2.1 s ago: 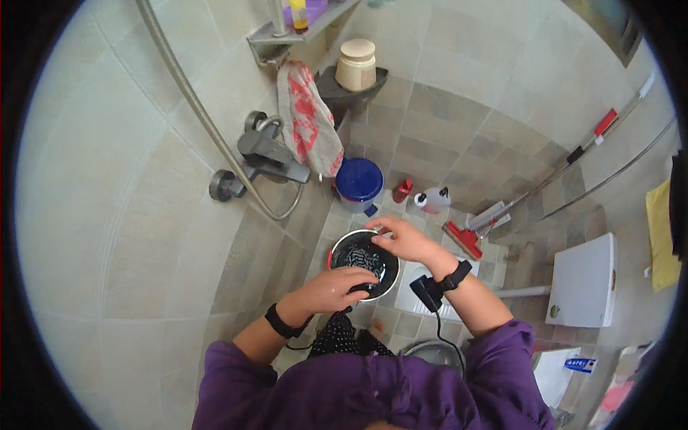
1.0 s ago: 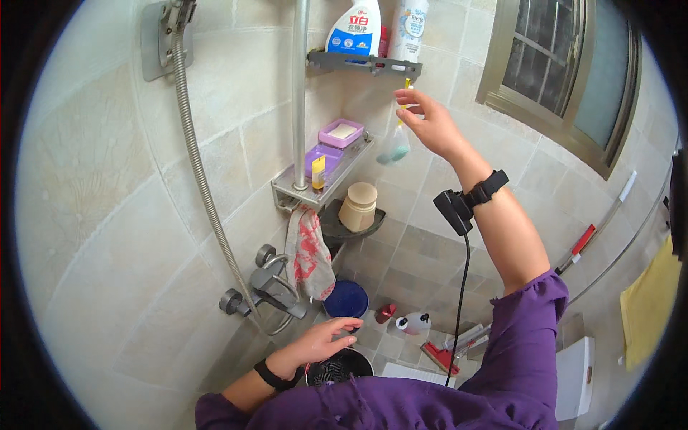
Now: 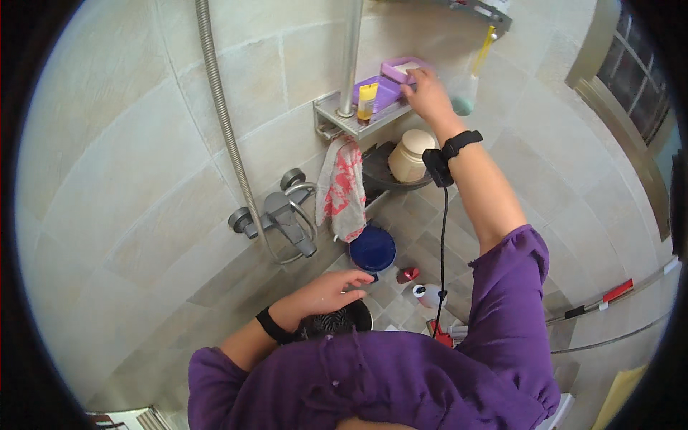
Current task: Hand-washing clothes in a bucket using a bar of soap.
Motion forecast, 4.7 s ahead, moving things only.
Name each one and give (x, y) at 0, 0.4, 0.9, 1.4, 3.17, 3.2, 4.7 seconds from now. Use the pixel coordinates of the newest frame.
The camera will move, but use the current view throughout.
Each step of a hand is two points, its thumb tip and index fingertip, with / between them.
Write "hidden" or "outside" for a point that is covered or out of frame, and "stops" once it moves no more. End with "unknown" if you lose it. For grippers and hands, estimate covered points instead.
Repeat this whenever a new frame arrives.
purple plastic soap dish: (404, 70) (401, 69) (419, 126) (399, 305) (380, 328) (378, 327) (365, 345)
cream bar of soap: (406, 68) (405, 65) (426, 121) (401, 302) (380, 327) (378, 326) hidden
black-and-white striped garment: (331, 321) (331, 321) (331, 321) (331, 321) (331, 321) (331, 321) (357, 327)
left hand: (363, 294)/(371, 279) (349, 292)/(357, 279) (356, 304)/(369, 293) (328, 331)/(335, 334) (301, 324)/(301, 318) (300, 323)/(300, 318) (336, 339)/(342, 317)
right hand: (403, 86)/(409, 71) (405, 79)/(412, 73) (436, 163)/(449, 155) (401, 332)/(412, 326) (379, 337)/(381, 334) (378, 337)/(379, 334) (368, 335)/(373, 329)

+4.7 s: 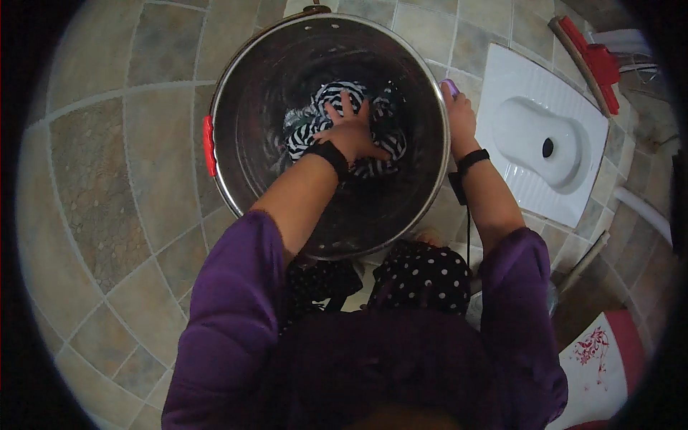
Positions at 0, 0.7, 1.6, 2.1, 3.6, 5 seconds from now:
cream bar of soap: hidden (466, 104) (533, 164) (566, 174) (506, 233) (235, 228)
black-and-white striped garment: (344, 129) (341, 128) (364, 157) (341, 151) (347, 175) (272, 258)
pale green underwear: hidden hidden hidden hidden (374, 163) (280, 195)
left hand: (383, 159)/(364, 101) (340, 125)/(348, 88) (357, 136)/(354, 106) (351, 178)/(355, 139) (349, 144)/(349, 116) (251, 156)/(281, 130)
right hand: (449, 105)/(449, 86) (464, 112)/(461, 110) (535, 183)/(525, 130) (555, 217)/(537, 107) (488, 265)/(464, 165) (239, 241)/(211, 199)

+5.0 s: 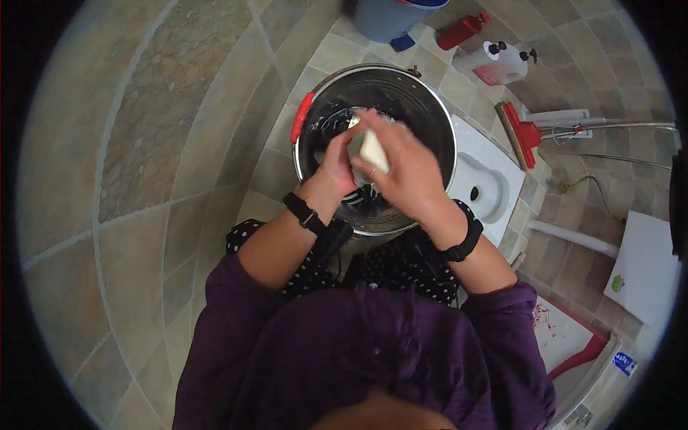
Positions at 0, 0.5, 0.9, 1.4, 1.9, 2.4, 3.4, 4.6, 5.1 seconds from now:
cream bar of soap: (373, 152) (409, 112) (453, 135) (432, 131) (427, 151) (427, 169) (424, 193) (394, 181) (396, 99)
pale green underwear: (357, 157) (382, 155) (399, 140) (386, 142) (370, 134) (376, 128) (375, 134) (375, 127) (389, 158)
left hand: (359, 118)/(378, 113) (366, 121)/(393, 113) (377, 116)/(394, 117) (359, 106)/(386, 109) (360, 108)/(372, 107) (357, 113)/(350, 104) (358, 111)/(364, 103) (357, 105)/(388, 95) (346, 110)/(411, 125)
right hand: (359, 167)/(362, 124) (398, 103)/(402, 101) (434, 119)/(430, 103) (414, 105)/(414, 92) (413, 120)/(411, 113) (406, 138)/(406, 143) (397, 167)/(395, 161) (374, 186)/(381, 176) (377, 101)/(388, 82)

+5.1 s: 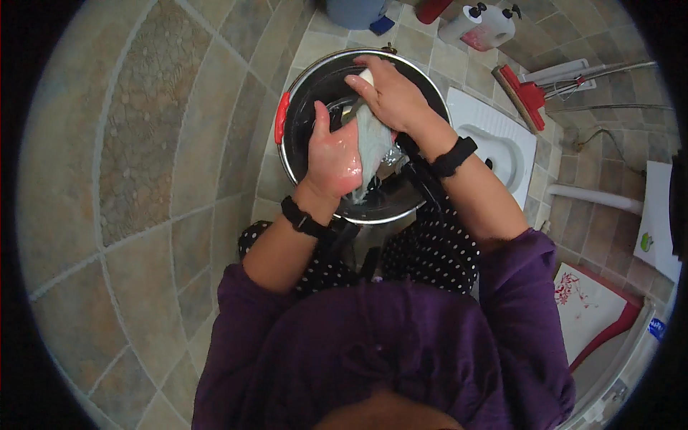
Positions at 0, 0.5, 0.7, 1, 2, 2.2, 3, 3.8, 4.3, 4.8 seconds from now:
cream bar of soap: (367, 80) (408, 94) (419, 98) (418, 91) (382, 91) (363, 125) (376, 157) (366, 182) stops
pale green underwear: (371, 140) (369, 133) (365, 128) (366, 128) (368, 135) (352, 141) (345, 130) (364, 117) (388, 135) hidden
left hand: (318, 101)/(388, 102) (307, 101)/(385, 101) (298, 98)/(378, 96) (308, 99)/(380, 99) (310, 97)/(386, 101) (297, 97)/(372, 97) (328, 121)/(359, 102) (335, 91)/(353, 98) (324, 101)/(347, 103) (324, 93)/(348, 102)
right hand: (347, 85)/(357, 65) (378, 68)/(377, 65) (428, 67)/(403, 68) (425, 71)/(416, 52) (388, 101)/(372, 73) (369, 135)/(342, 103) (373, 153)/(363, 119) (382, 84)/(377, 97) (327, 118)/(337, 126) (335, 111)/(340, 115)

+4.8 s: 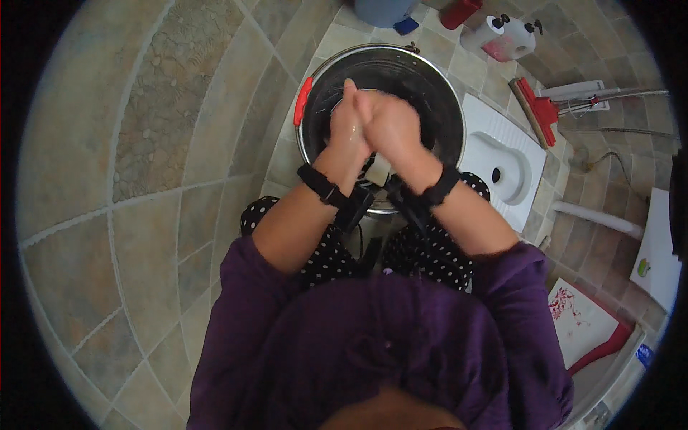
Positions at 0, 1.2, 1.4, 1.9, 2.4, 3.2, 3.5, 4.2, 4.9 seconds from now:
pale green underwear: hidden hidden (375, 123) (395, 106) (388, 127) (374, 117) (369, 110) (360, 99) (369, 127)
left hand: (348, 81)/(370, 93) (347, 85)/(371, 87) (356, 82)/(379, 90) (362, 74)/(385, 84) (340, 91)/(358, 93) (353, 75)/(380, 85) (345, 80)/(368, 86) (344, 81)/(368, 85) (354, 75)/(375, 82)
right hand: (358, 99)/(361, 104) (337, 103)/(350, 112) (382, 75)/(384, 85) (418, 62)/(407, 74) (334, 103)/(342, 106) (361, 80)/(368, 88) (345, 94)/(354, 99) (343, 98)/(353, 103) (364, 86)/(369, 90)

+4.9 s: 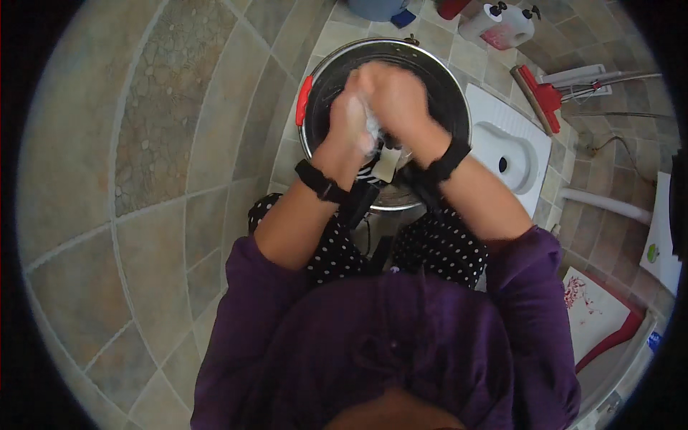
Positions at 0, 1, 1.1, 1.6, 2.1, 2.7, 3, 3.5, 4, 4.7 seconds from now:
pale green underwear: (371, 123) (374, 109) (367, 108) (383, 96) (384, 111) (389, 114) (388, 115) (377, 104) (383, 102) (380, 109)
left hand: (351, 71)/(374, 76) (343, 68)/(367, 80) (329, 64)/(354, 74) (361, 96)/(379, 102) (371, 86)/(388, 87) (372, 81)/(391, 89) (371, 81)/(390, 87) (351, 76)/(369, 79) (362, 74)/(391, 85) (366, 76)/(381, 84)
right hand: (363, 81)/(369, 85) (381, 76)/(389, 91) (379, 89)/(393, 96) (310, 136)/(326, 132) (390, 73)/(395, 82) (389, 76)/(395, 80) (389, 80)/(392, 84) (388, 79)/(391, 78) (378, 76)/(394, 78) (385, 77)/(391, 77)

